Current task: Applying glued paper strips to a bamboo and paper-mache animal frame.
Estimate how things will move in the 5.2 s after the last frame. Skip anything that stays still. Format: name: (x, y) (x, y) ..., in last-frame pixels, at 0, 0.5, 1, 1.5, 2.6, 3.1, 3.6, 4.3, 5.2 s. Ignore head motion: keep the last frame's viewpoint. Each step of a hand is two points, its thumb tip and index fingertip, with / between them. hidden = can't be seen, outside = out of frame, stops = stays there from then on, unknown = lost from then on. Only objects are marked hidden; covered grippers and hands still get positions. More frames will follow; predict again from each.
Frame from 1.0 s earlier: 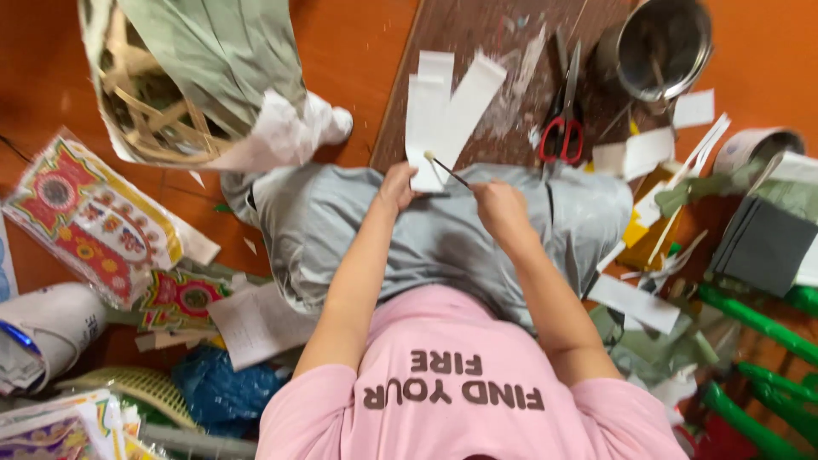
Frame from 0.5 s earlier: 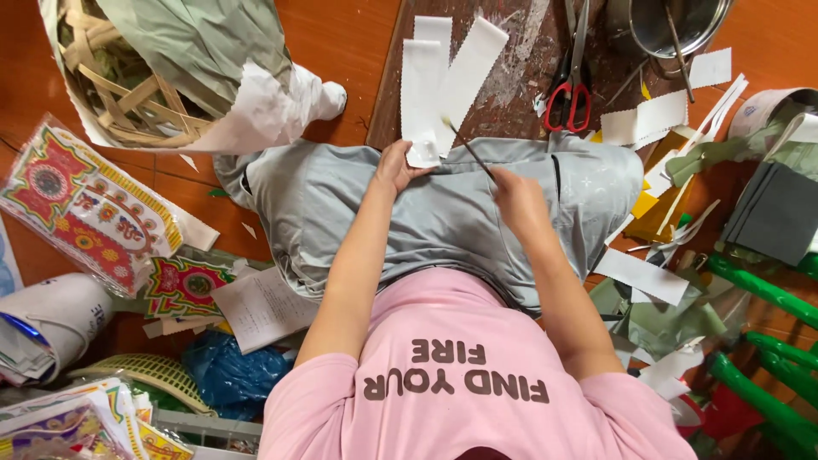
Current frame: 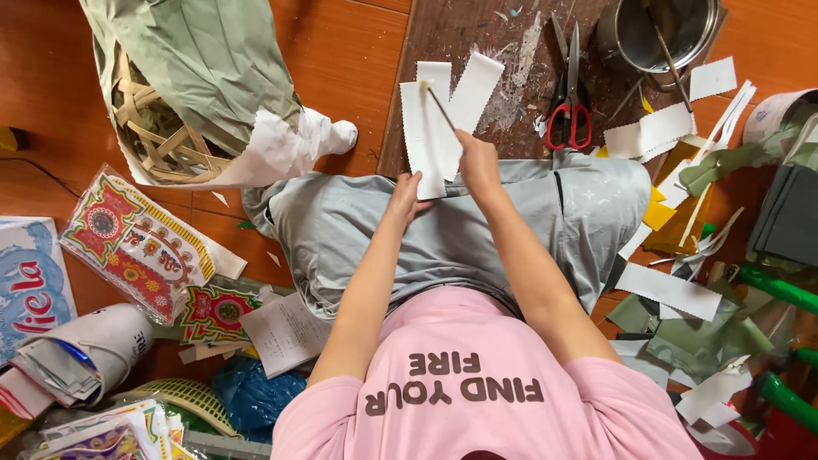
thin glue brush: (442, 110) (465, 108) (467, 184) (412, 209) (412, 209) (412, 209) (412, 209) (412, 209) (463, 156)
white serrated paper strip: (421, 139) (424, 132) (400, 168) (238, 239) (125, 141) (161, 127) (171, 124) (164, 127) (203, 125)
left hand: (420, 172)/(422, 168) (413, 177)/(416, 166) (396, 186)/(404, 166) (211, 230)/(212, 218) (71, 84)/(123, 103) (117, 72)/(138, 52) (103, 91)/(97, 56) (125, 127)/(121, 75) (439, 141)/(420, 131)
right hand: (466, 146)/(454, 130) (491, 157)/(484, 140) (492, 202)/(492, 190) (380, 181)/(374, 171) (278, 80)/(282, 86) (281, 83)/(286, 18) (298, 68)/(293, 12) (293, 96)/(259, 48) (487, 180)/(481, 169)

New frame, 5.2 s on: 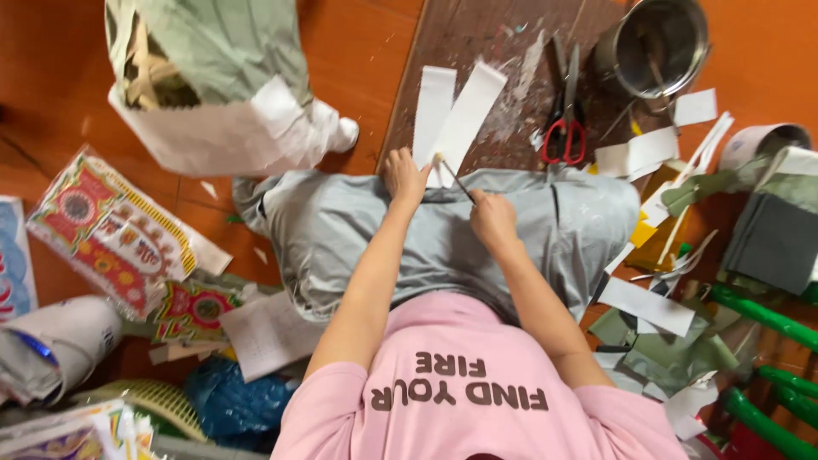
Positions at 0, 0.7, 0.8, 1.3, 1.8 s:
thin glue brush: (455, 179) (449, 137) (450, 173) (476, 202) (459, 138)
white serrated paper strip: (432, 115) (428, 132) stops
left hand: (431, 162)/(413, 151) (428, 172)/(428, 166) stops
right hand: (478, 203)/(472, 192) (473, 171)/(465, 157) (477, 199)/(469, 188) (493, 240)/(483, 222) (482, 181)/(470, 160)

